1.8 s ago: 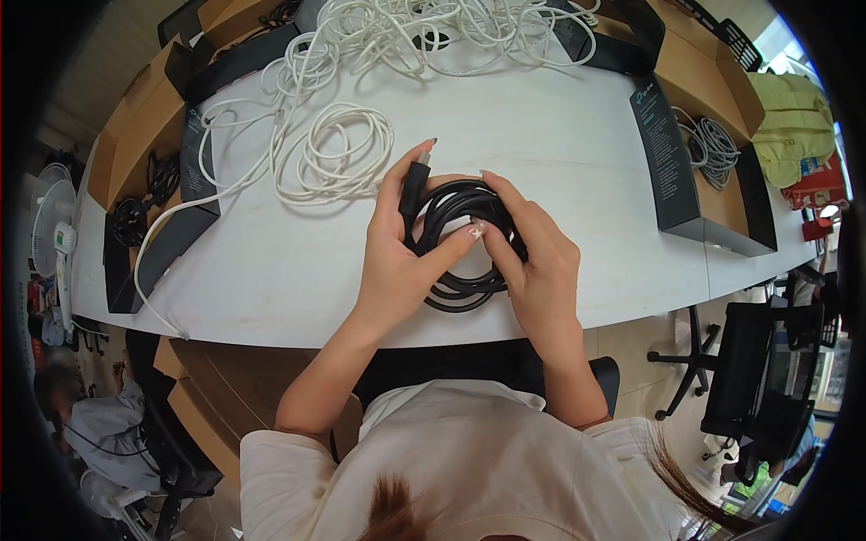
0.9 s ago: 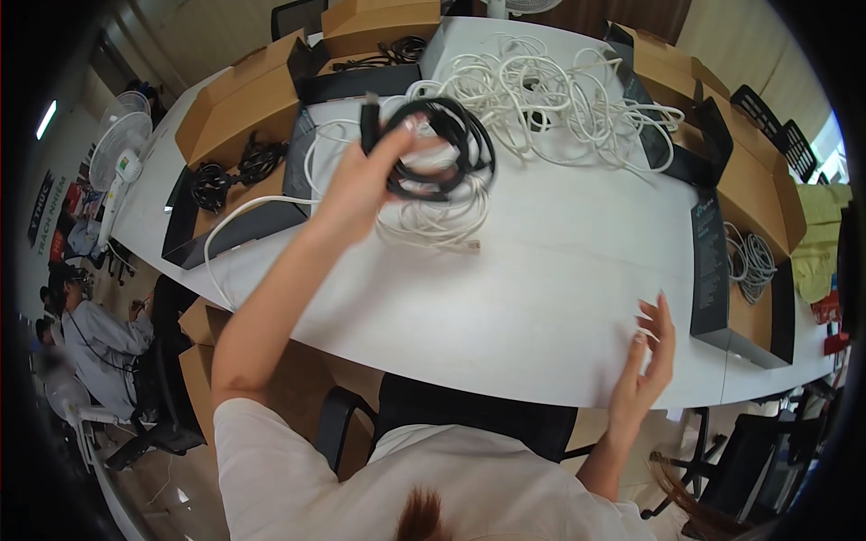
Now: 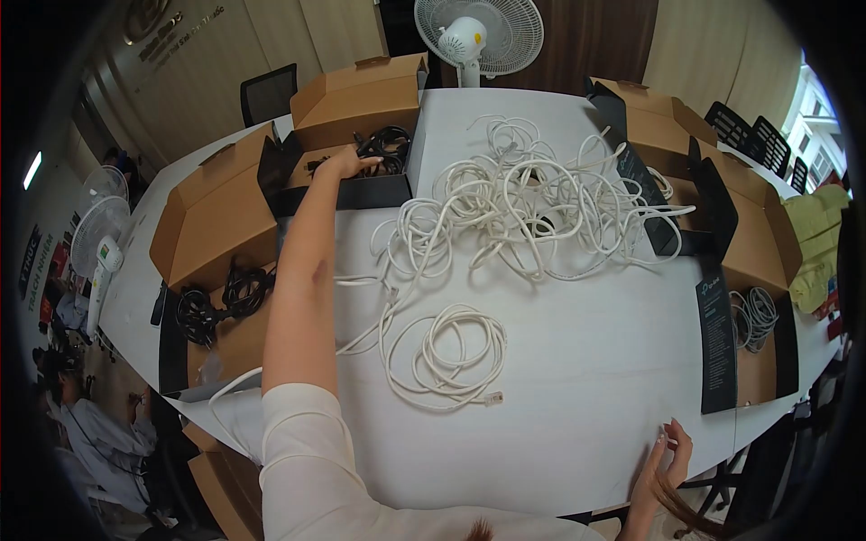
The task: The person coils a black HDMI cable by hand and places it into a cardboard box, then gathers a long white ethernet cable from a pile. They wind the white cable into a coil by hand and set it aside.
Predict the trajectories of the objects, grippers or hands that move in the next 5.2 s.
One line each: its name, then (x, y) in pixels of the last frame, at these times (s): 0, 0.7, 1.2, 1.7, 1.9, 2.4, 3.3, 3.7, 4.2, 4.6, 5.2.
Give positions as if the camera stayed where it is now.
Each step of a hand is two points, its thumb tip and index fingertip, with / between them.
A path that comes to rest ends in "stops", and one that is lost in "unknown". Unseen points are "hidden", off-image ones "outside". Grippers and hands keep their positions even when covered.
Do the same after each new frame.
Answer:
coiled white ethernet cable: (447, 356) (447, 356) (447, 356) (447, 356) (447, 356) (447, 356) (529, 397) (519, 434) (527, 449) (532, 456) (466, 373)
left hand: (381, 163)/(361, 152) (361, 148)/(352, 160) (378, 137)/(378, 129) (434, 424)/(449, 393) (454, 443)/(463, 417) (415, 403)/(397, 375) (510, 392)/(511, 362) (531, 413)/(535, 371) (538, 427)/(545, 384) (543, 433)/(552, 404) (457, 364)/(468, 381)
right hand: (665, 443)/(676, 424) (667, 439)/(676, 421) (667, 443)/(675, 425) (646, 443)/(650, 427) (608, 453)/(607, 431) (551, 446)/(541, 422) (573, 410)/(570, 370) (561, 431)/(542, 404) (572, 413)/(571, 392) (601, 381)/(596, 369) (573, 409)/(579, 381)

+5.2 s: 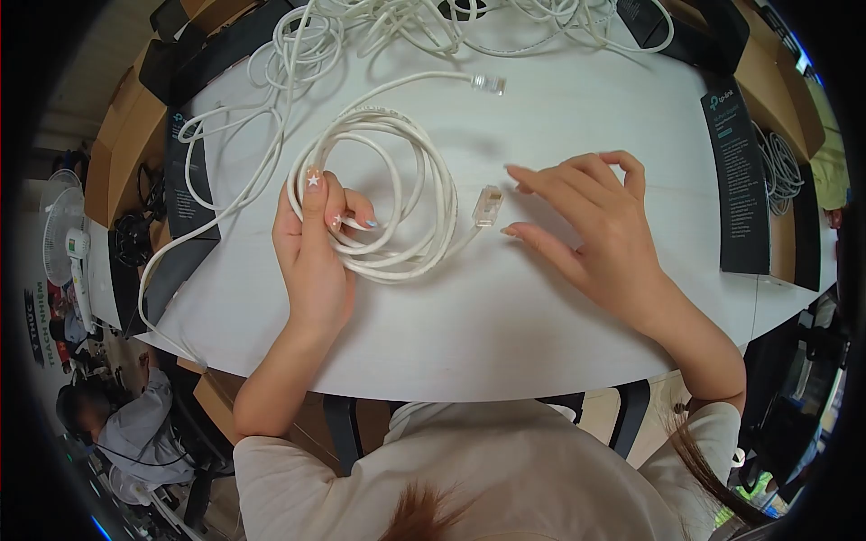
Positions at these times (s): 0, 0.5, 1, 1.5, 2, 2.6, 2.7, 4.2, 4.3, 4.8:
coiled white ethernet cable: (376, 193) (405, 200) (409, 232) (445, 261) (461, 275) (575, 222) (732, 79) outside outside (662, 1)
left hand: (308, 169)/(336, 193) (318, 178)/(375, 153) (321, 183)/(386, 160) (397, 215)/(443, 210) (416, 238)/(452, 227) (469, 282)/(471, 209) (453, 262)/(470, 219) (455, 270)/(479, 263) (456, 271)/(480, 264) (390, 260)/(406, 231)
right hand: (527, 230)/(530, 181) (523, 244)/(506, 254) (549, 208)/(541, 218) (532, 232)/(538, 224) (500, 275)/(495, 175) (619, 198)/(623, 140) (762, 76)/(761, 40) (644, 11)/(650, 5) outside unknown

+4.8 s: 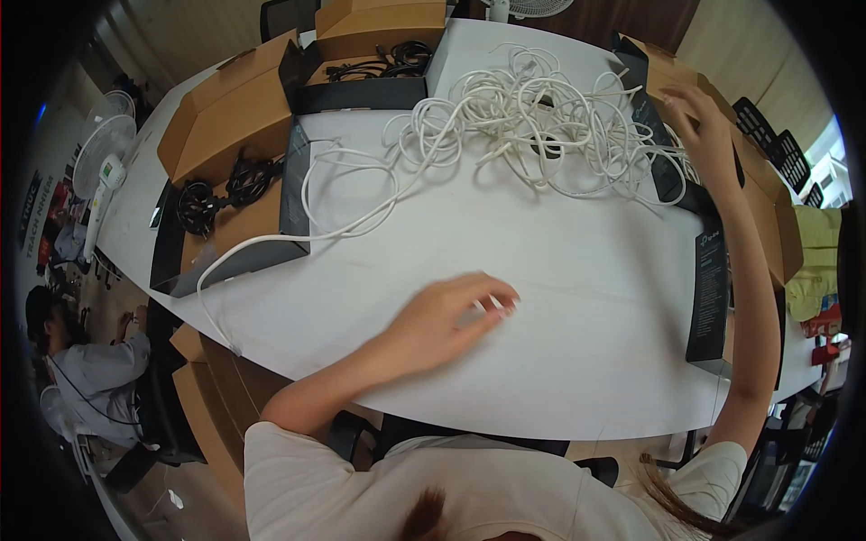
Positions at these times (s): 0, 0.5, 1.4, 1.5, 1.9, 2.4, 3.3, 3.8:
long white ethernet cable: (514, 119) (514, 119) (494, 227) (477, 201) (431, 299) (459, 289) (423, 277) (507, 314)
left hand: (498, 311)/(509, 298) (199, 292)/(193, 283) (611, 450)/(629, 447) (552, 440)/(619, 410) (351, 296)/(200, 241) (489, 378)/(485, 395) (413, 200)/(437, 172) (489, 488)/(510, 488)
right hand: (669, 104)/(670, 92) (497, 316)/(489, 294) (528, 349)/(537, 302) (548, 324)/(541, 301) (498, 366)/(500, 354) (544, 349)/(565, 334) (521, 346)/(535, 332) (613, 275)/(629, 269)

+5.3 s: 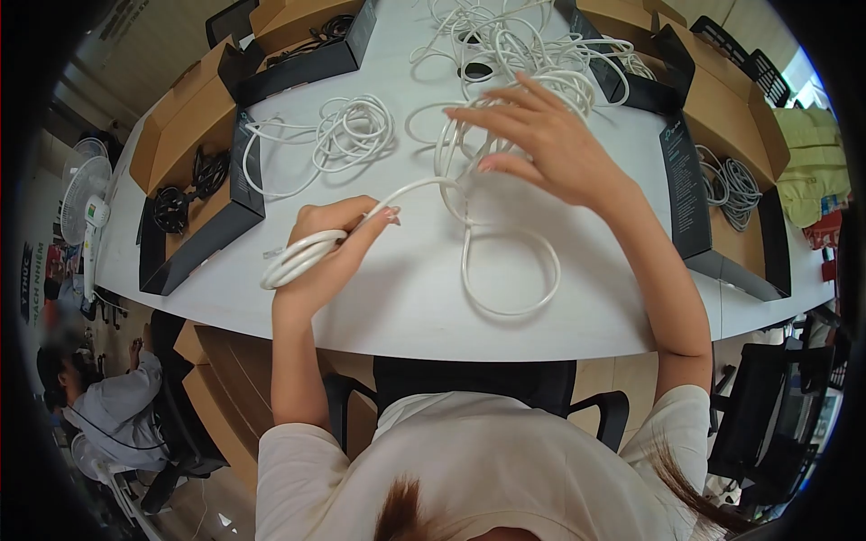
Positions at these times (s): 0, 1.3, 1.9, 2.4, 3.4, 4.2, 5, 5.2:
long white ethernet cable: (453, 196) (330, 129) (378, 214) (399, 158) (322, 91) (399, 131) (422, 111) (413, 166)
left hand: (388, 212)/(388, 220) (185, 225)/(200, 240) (255, 186)/(275, 200) (280, 174)/(301, 187) (154, 306)/(181, 325) (291, 153)/(314, 186) (355, 267)/(349, 368) (281, 12)/(240, 25)
right hand: (481, 172)/(460, 120) (586, 75)/(554, 89) (606, 138)/(584, 187) (418, 118)/(399, 91) (547, 3)/(551, 7) (453, 129)/(433, 121) (451, 143)/(434, 135) (425, 199)/(402, 192)

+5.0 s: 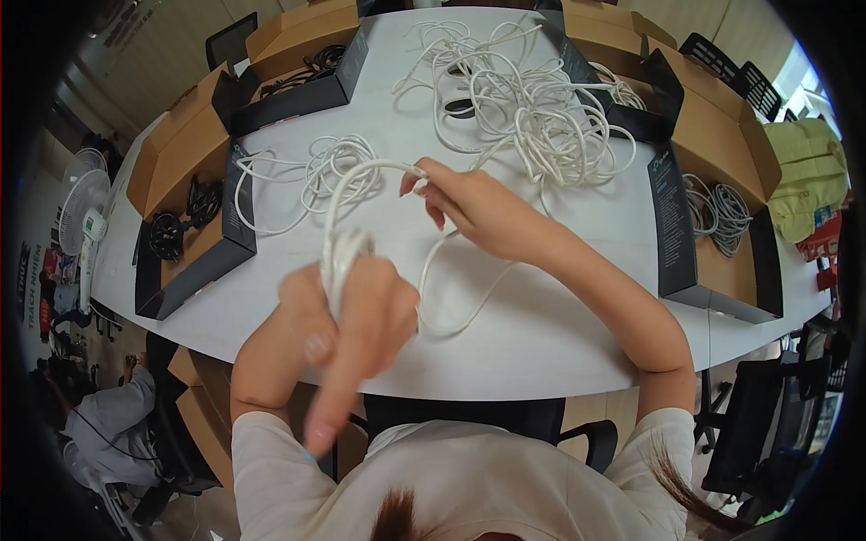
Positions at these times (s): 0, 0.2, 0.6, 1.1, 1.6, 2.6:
long white ethernet cable: (392, 176) (386, 228) (381, 227) (431, 211) (411, 181) (360, 90)
left hand: (319, 354)/(319, 431) (248, 84)/(204, 113) (335, 102)/(382, 115) (410, 243)/(407, 249) (394, 189)/(404, 199) (284, 164)/(286, 141)
right hand: (430, 194)/(413, 186) (404, 250)/(382, 242) (431, 240)/(437, 233) (474, 150)/(471, 145) (460, 196)/(460, 186) (568, 96)/(564, 86)

